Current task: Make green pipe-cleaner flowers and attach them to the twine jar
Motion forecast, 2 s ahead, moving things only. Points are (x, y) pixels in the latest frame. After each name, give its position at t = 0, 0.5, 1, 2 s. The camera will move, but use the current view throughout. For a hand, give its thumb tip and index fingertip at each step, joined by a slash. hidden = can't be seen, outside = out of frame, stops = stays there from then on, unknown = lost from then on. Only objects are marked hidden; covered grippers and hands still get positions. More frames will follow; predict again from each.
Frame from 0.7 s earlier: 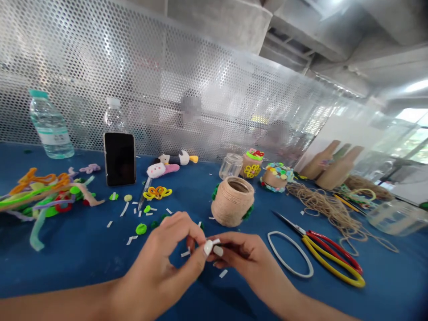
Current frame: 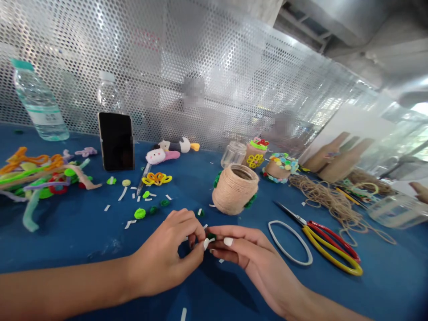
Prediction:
short white pipe-cleaner piece: (210, 241) hidden hidden (196, 256)
dark green pipe-cleaner flower: (211, 237) (210, 242) (209, 247) (193, 258)
left hand: (199, 239)/(199, 250) (201, 241)/(201, 250) (200, 249)/(205, 259) (187, 231)/(194, 233)
right hand: (223, 238)/(212, 232) (207, 244)/(204, 240) (213, 247)/(205, 246) (246, 229)/(243, 234)

